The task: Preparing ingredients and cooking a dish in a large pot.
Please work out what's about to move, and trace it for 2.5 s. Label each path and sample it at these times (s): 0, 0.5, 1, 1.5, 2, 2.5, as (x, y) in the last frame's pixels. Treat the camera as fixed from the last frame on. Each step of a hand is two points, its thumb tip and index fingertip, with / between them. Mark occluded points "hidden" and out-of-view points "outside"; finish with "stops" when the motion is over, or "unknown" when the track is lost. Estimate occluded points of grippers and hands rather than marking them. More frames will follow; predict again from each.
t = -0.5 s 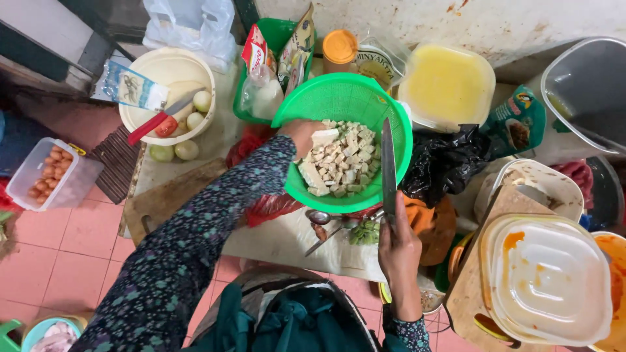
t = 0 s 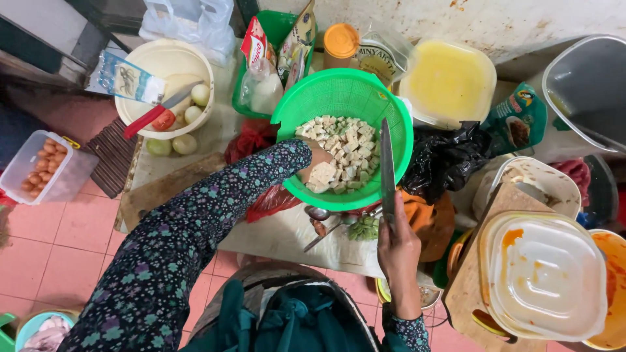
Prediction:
large kitchen knife: (387, 174) (353, 168) (217, 220) (210, 213) (209, 209) (194, 213)
block of tempeh: (321, 177) (271, 127) (193, 193) (196, 207) (193, 201) (196, 201)
left hand: (302, 182)/(329, 159) (270, 152)/(264, 126) (199, 203)/(171, 190) (205, 223)/(185, 188) (204, 216)/(178, 188) (194, 206)/(182, 191)
right hand: (383, 221)/(399, 193) (345, 221)/(362, 193) (236, 247)/(230, 222) (228, 242)/(218, 216) (224, 243)/(219, 219) (223, 254)/(209, 224)

